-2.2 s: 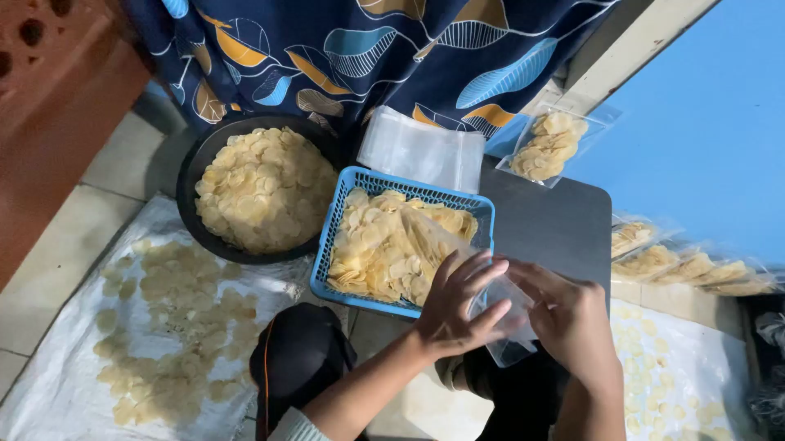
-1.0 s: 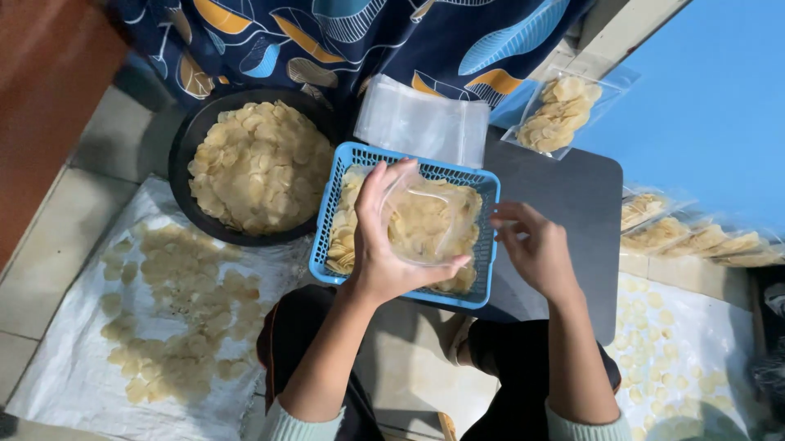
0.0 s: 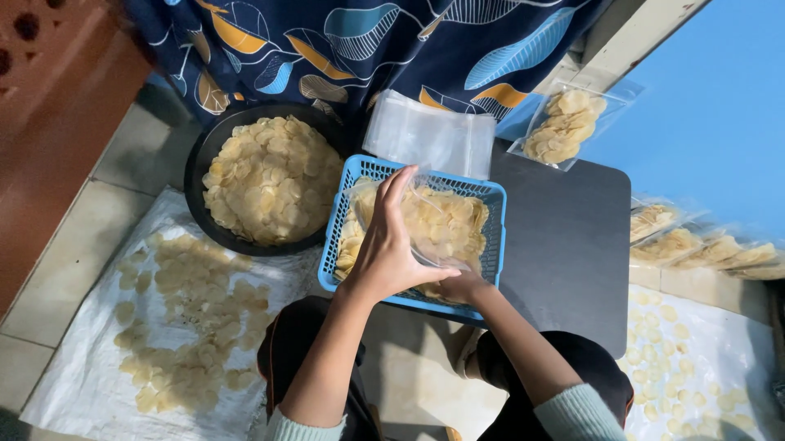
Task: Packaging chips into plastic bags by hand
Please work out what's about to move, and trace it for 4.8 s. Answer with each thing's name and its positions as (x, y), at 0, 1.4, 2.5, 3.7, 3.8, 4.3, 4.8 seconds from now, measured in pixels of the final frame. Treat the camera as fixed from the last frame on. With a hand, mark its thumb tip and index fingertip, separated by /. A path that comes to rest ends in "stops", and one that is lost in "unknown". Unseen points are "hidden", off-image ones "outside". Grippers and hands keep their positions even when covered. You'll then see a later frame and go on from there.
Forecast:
clear zip bag: (420, 220) (441, 232) (443, 224) (442, 224) (447, 224) (444, 222) (441, 219)
left hand: (458, 268)/(411, 166) (462, 268)/(456, 180) (468, 266)/(438, 168) (461, 267)/(441, 170) (462, 269)/(447, 171) (460, 265)/(440, 164) (463, 264)/(441, 168)
right hand: (444, 282)/(455, 268) (481, 220)/(484, 224) (447, 265)/(455, 252) (539, 204)/(560, 190) (544, 207)/(565, 193) (520, 199)/(514, 198) (459, 255)/(456, 244)

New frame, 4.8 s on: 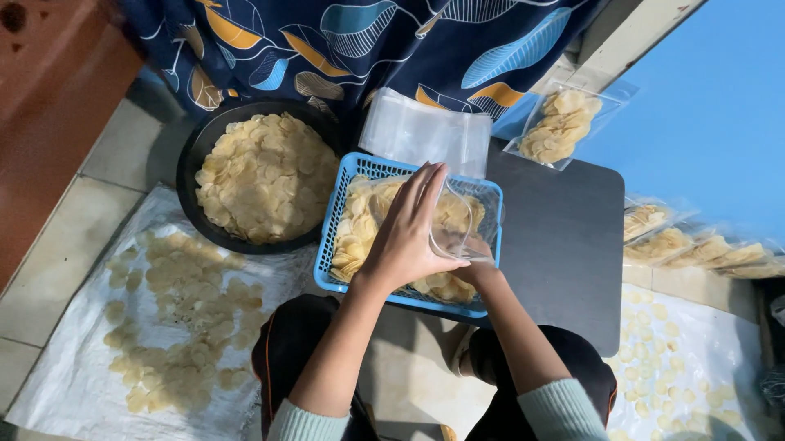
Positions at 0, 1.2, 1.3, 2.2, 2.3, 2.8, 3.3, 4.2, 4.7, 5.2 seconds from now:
clear zip bag: (444, 218) (457, 225) (458, 226) (458, 219) (458, 219) (459, 219) (459, 221) (458, 222) (451, 218) (448, 218)
pinch of yellow chips: hidden (488, 223) (467, 220) hidden hidden hidden hidden hidden hidden hidden
right hand: (458, 254)/(454, 243) (492, 217)/(497, 208) (480, 218)/(478, 211) (441, 258)/(442, 246) (439, 256)/(441, 246) (441, 258)/(444, 245) (559, 190)/(558, 198) (488, 216)/(490, 196) (462, 217)/(459, 213) (445, 241)/(443, 232)

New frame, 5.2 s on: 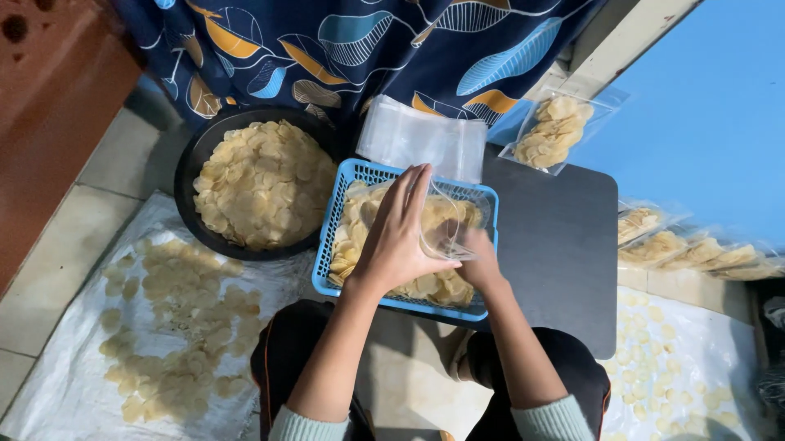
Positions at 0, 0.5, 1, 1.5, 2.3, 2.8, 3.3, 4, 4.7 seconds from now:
left hand: (458, 262)/(429, 159) (456, 265)/(432, 156) (456, 259)/(425, 153) (451, 260)/(422, 159) (451, 260)/(426, 158) (457, 268)/(439, 162) (455, 262)/(433, 155) (454, 262)/(433, 157) (467, 270)/(448, 164)
right hand: (441, 245)/(440, 236) (497, 205)/(497, 192) (453, 225)/(446, 222) (431, 233)/(429, 230) (521, 194)/(524, 189) (498, 204)/(493, 190) (468, 254)/(461, 239) (435, 276)/(438, 255) (494, 221)/(506, 207)

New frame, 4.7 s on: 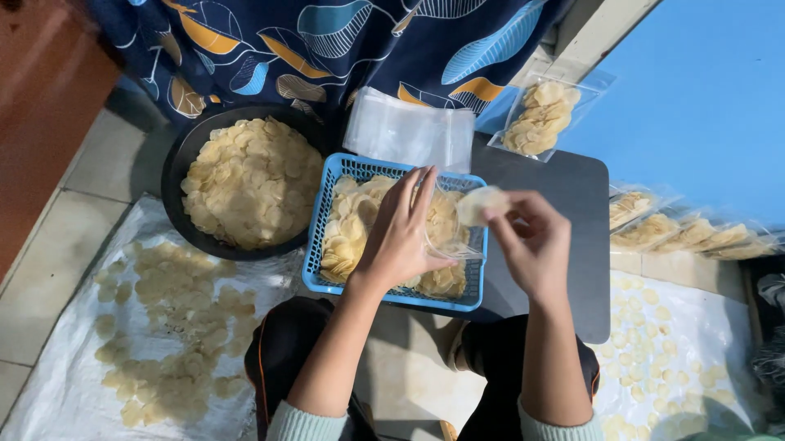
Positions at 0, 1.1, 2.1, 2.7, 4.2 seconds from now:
right hand: (480, 212)/(492, 197) (450, 250)/(453, 242) (487, 204)/(498, 189) (467, 232)/(460, 224) (480, 193)/(489, 181)

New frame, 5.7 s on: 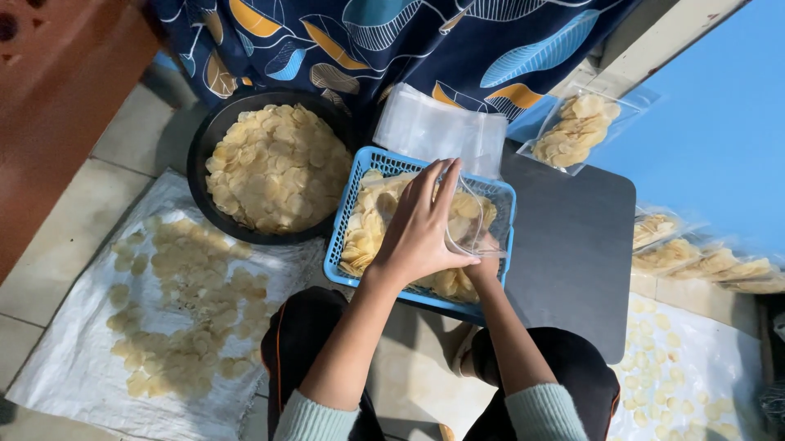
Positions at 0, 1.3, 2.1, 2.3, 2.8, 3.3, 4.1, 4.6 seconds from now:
clear zip bag: (456, 214) (470, 230) (474, 235) (477, 240) (489, 223) (504, 232) (504, 249) (495, 271)
left hand: (475, 258)/(456, 150) (477, 274)/(477, 176) (514, 277)/(466, 166) (465, 200)/(467, 185) (425, 177)/(426, 155) (501, 275)/(460, 161) (484, 304)/(482, 197) (472, 325)/(485, 224)
right hand: (472, 239)/(471, 226) (542, 226)/(549, 205) (499, 239)/(505, 243) (531, 227)/(533, 234) (539, 238)/(538, 240) (547, 238)/(543, 250) (533, 314)/(531, 276) (516, 355)/(502, 302)

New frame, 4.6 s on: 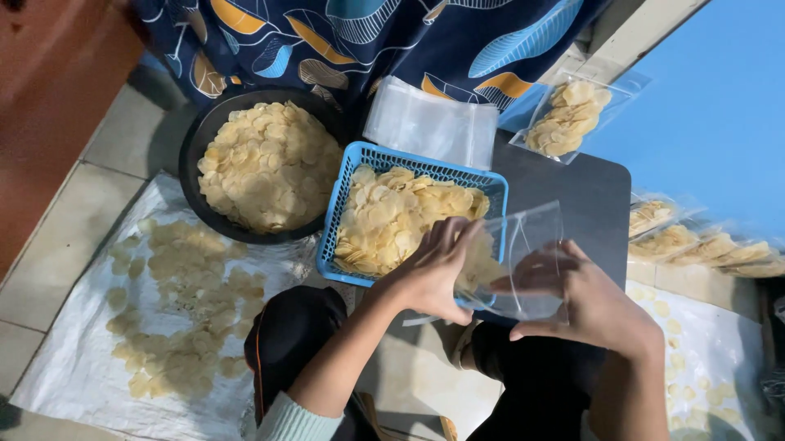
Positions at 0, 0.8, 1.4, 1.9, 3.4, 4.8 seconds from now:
clear zip bag: (491, 263) (505, 260) (514, 247) (493, 248) (495, 255) (439, 207)
left hand: (468, 319)/(480, 216) (482, 262)/(497, 248) (494, 274)/(479, 215) (506, 265)/(451, 218) (449, 268)/(447, 261) (471, 242)/(405, 145)
right hand: (512, 349)/(498, 295) (547, 261)/(526, 254) (550, 321)/(553, 280) (607, 278)/(624, 254) (551, 244)/(554, 212) (498, 224)/(489, 211)

